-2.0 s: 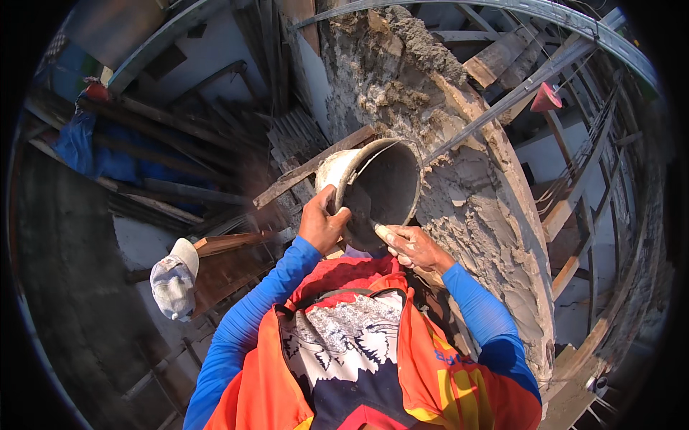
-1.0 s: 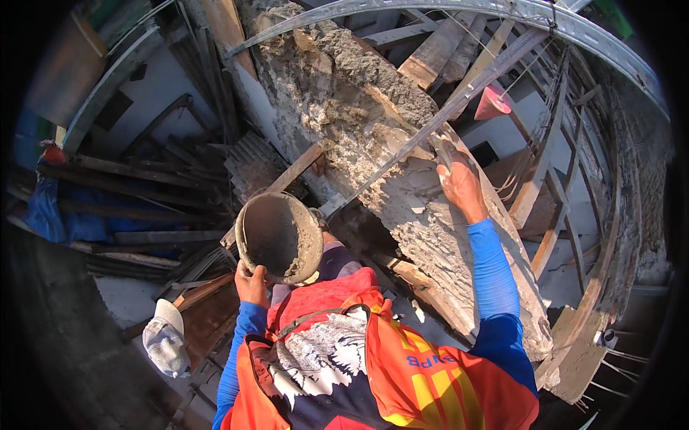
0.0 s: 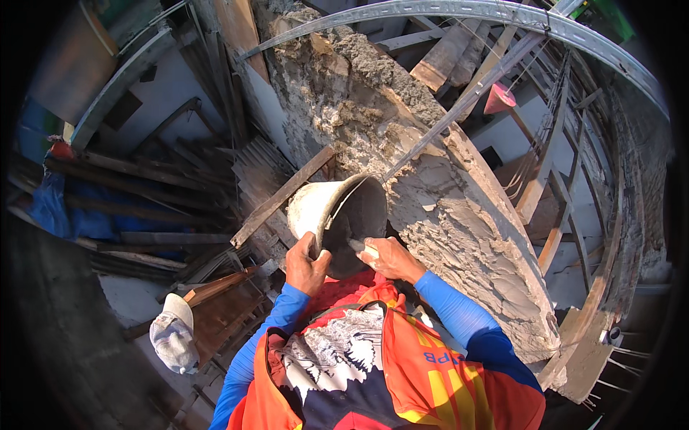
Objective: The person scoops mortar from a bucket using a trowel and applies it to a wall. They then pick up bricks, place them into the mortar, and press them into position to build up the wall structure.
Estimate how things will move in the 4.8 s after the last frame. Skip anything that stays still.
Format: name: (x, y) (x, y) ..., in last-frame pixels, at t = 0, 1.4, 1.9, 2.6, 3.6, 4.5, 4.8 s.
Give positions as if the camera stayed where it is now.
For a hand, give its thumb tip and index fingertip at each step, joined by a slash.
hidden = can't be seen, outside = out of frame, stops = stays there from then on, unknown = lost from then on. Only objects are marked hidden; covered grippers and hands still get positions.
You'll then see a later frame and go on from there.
mortar bucket: (340, 220) (283, 243) (324, 208) (285, 240) (276, 286) (278, 246) (286, 250)
trowel with pale handle: (355, 244) (422, 246) (344, 243) (492, 162) (281, 243) stops
reddish clay brick: hidden hidden hidden hidden (317, 264) (317, 264) (316, 240)
left hand: (324, 250)/(314, 249) (269, 270)/(264, 269) (317, 245)/(306, 244) (268, 262)/(265, 258) (272, 303)/(275, 302) (272, 262)/(271, 262) (276, 266)/(272, 265)
right hand: (365, 254)/(367, 247) (431, 271)/(434, 251) (346, 255)/(354, 256) (486, 207)/(492, 191) (315, 257)/(314, 250) (320, 251)/(321, 249) (322, 238)/(321, 232)

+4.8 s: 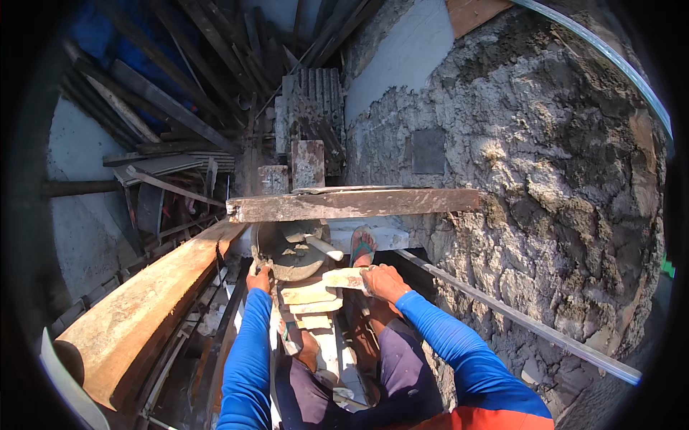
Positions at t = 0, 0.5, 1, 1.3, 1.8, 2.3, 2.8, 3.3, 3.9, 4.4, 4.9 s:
reddish clay brick: (349, 278) (381, 351) hidden hidden hidden hidden hidden (589, 4) (589, 4) (582, 5) (596, 6)
left hand: (265, 266)/(259, 257) (347, 359)/(353, 318) unknown
right hand: (363, 287)/(366, 276) (408, 409)/(426, 368) unknown

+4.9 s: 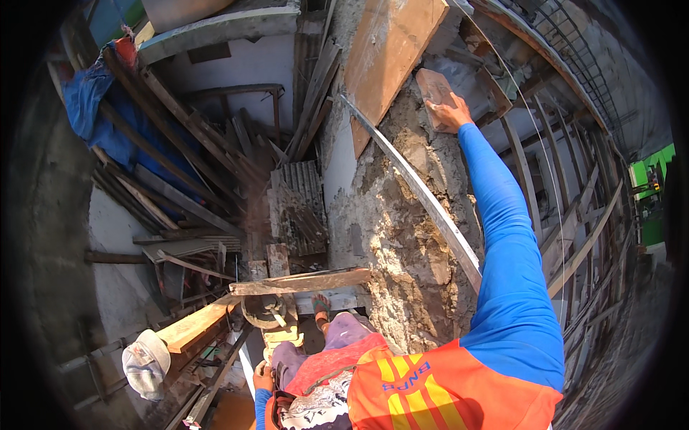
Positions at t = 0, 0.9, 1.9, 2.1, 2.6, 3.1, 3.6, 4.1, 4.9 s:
left hand: (267, 367)/(265, 362) (267, 367)/(264, 363) (269, 370)/(266, 366) (269, 370)/(267, 367) (270, 377)/(267, 374) (260, 370)/(257, 366) (257, 375)/(254, 371) (261, 376)/(257, 373) (274, 388)/(271, 383)
right hand: (424, 104)/(433, 102) (429, 103)/(431, 100) (435, 108)/(434, 98) (435, 108)/(432, 101) (436, 105)/(425, 99) (423, 106)/(440, 97) (427, 90)/(440, 106) (432, 89)/(445, 102) unknown

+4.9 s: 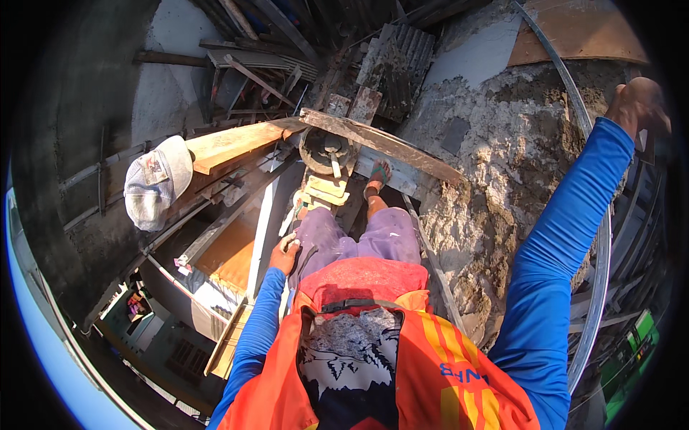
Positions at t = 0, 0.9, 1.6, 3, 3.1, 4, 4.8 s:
pale orange clay brick: (326, 186) (325, 194) (405, 297) (627, 178) (629, 177) (632, 185) (634, 186)
left hand: (297, 244)/(296, 236) (266, 243)/(264, 238) (373, 275)/(400, 244) (285, 203)/(284, 195) (283, 203)/(282, 196) stops

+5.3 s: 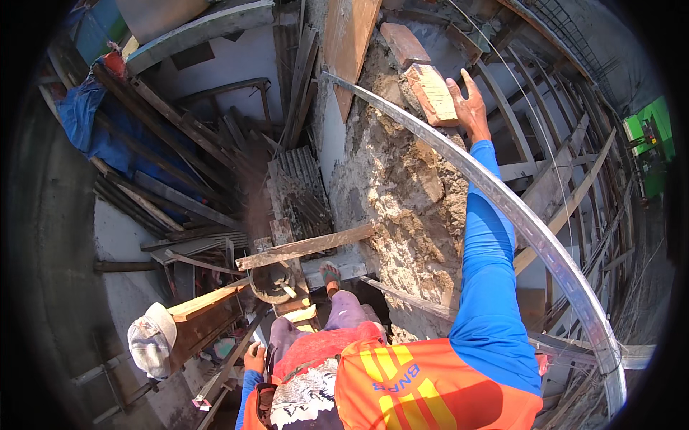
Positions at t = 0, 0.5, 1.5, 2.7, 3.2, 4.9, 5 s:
whitish dusty clay brick: (299, 315) (299, 315) (339, 289) (444, 243) (476, 167) (475, 158) (477, 157)
left hand: (263, 345)/(261, 341) (281, 372)/(272, 365) (319, 300)/(332, 283) (414, 243)/(436, 240) (321, 283)/(328, 281) (308, 339)/(311, 337) (308, 339)/(311, 337)
right hand: (456, 87)/(468, 76) (311, 295)/(312, 292) (329, 328)/(344, 293) (424, 278)/(457, 239) (462, 184)/(484, 169) (472, 168)/(490, 148) (473, 169)/(491, 148)

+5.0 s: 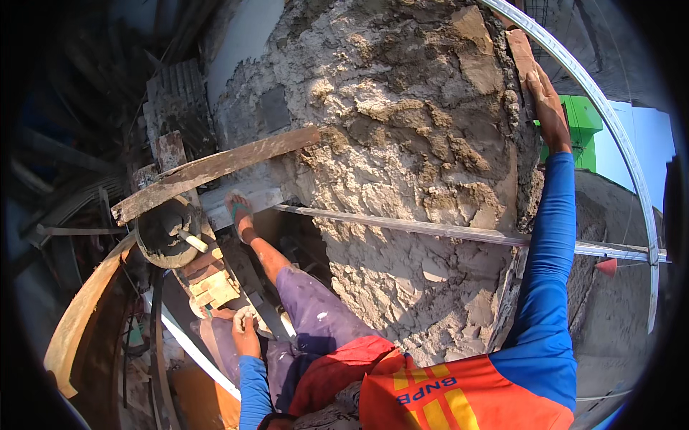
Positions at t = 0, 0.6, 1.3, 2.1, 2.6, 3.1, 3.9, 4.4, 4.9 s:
whitish dusty clay brick: (523, 66) (519, 64) (511, 74) (511, 74) (513, 67) (499, 64) (498, 64) (531, 84) hidden
left hand: (247, 315)/(248, 309) (244, 310)/(245, 305) (203, 311)/(204, 312) (198, 306)/(196, 304) (206, 299)/(206, 296) (196, 306)/(196, 306) (177, 323)/(178, 320) (200, 350)/(199, 345) (233, 391)/(219, 385)
right hand: (531, 74)/(533, 64) (527, 75)/(530, 64) outside outside (505, 67)/(511, 57) (493, 78)/(504, 69) (502, 76)/(499, 71) (398, 190)/(413, 152) (232, 295)/(232, 286)

